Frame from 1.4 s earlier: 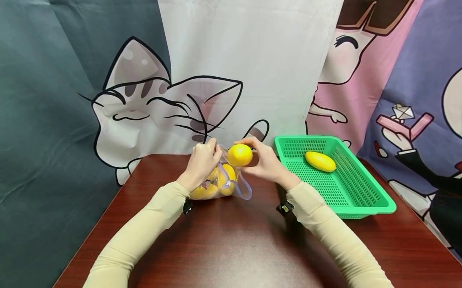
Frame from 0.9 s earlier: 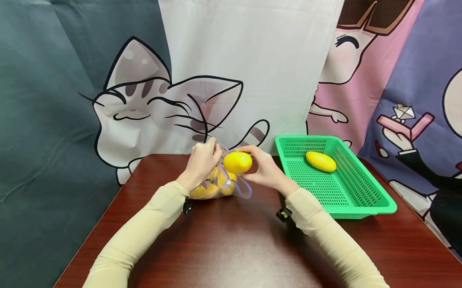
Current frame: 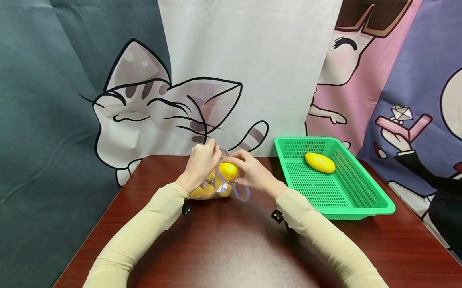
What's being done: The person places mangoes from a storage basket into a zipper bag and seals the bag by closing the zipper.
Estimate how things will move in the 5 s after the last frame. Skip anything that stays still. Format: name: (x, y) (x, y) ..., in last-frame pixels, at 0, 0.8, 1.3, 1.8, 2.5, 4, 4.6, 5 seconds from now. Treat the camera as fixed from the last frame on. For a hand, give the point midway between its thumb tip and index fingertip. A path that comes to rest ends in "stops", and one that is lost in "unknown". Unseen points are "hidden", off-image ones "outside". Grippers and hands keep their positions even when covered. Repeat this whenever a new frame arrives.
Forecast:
right hand: (226, 171) (239, 160) (251, 152) (269, 147) (292, 146) (318, 156) (319, 159) (318, 163)

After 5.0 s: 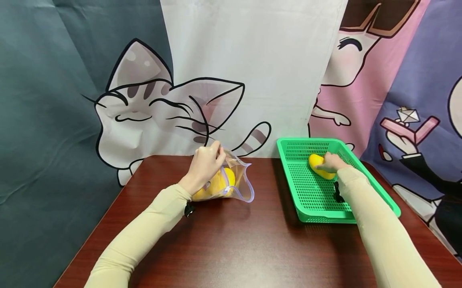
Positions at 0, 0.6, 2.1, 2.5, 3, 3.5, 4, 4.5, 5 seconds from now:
yellow mango: (321, 166) (319, 168) (316, 160) (310, 157) (304, 153) (298, 149) (295, 147) (286, 147) (274, 150)
right hand: (321, 165) (320, 164) (313, 158) (309, 155) (303, 152) (298, 150) (293, 148) (285, 148) (273, 151)

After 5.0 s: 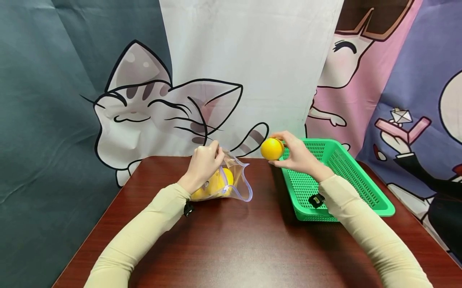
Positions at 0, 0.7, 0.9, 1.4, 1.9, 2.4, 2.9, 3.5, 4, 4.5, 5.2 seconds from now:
yellow mango: (272, 150) (253, 157) (246, 161) (236, 167) (235, 165) (230, 171) (220, 172) (216, 170) stops
right hand: (271, 150) (252, 157) (245, 161) (234, 168) (233, 167) (229, 171) (230, 169) (235, 165) (239, 163) (239, 167) (237, 170)

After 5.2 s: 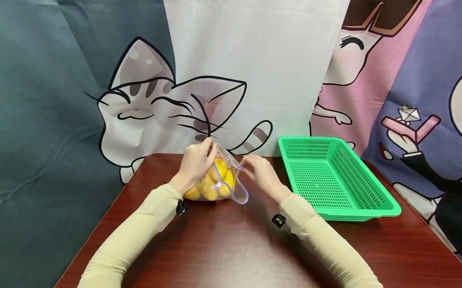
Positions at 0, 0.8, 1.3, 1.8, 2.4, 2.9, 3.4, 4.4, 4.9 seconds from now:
clear printed zipper bag with purple zipper: (214, 177) (217, 179) (216, 177) (219, 174) (221, 172) (220, 166) (222, 172) (223, 178) (223, 178)
left hand: (212, 148) (216, 166) (215, 193) (203, 185) (186, 165) (183, 152) (183, 167) (188, 167) (196, 168)
right hand: (240, 168) (241, 168) (242, 165) (252, 160) (267, 154) (266, 159) (268, 171) (265, 176) (226, 166)

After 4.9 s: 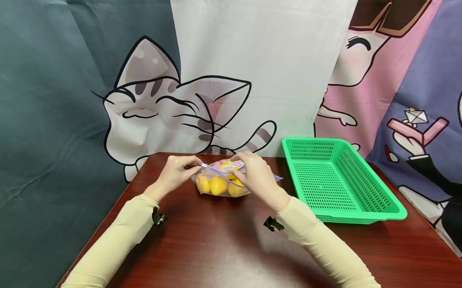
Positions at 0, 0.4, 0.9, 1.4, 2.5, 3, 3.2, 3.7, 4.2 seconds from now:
left hand: (201, 168) (202, 169) (202, 171) (199, 173) (190, 179) (185, 181) stops
right hand: (230, 166) (208, 169) (205, 170) (205, 172) (227, 182) (237, 186) (242, 187) (254, 188) (270, 189)

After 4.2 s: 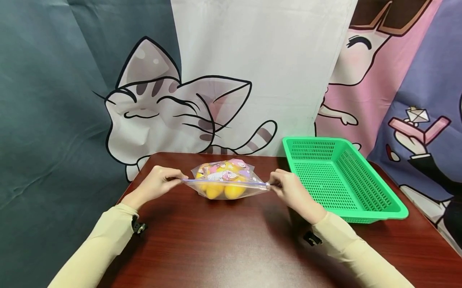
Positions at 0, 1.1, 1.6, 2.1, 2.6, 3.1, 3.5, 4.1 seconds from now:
clear printed zipper bag with purple zipper: (225, 180) (224, 186) (223, 188) (222, 191) (225, 188) (228, 183) (230, 180) (230, 180)
left hand: (183, 181) (195, 203) (206, 202) (209, 204) (209, 200) (213, 194) (215, 190) (213, 189)
right hand: (270, 188) (257, 206) (246, 193) (242, 195) (243, 195) (245, 192) stops

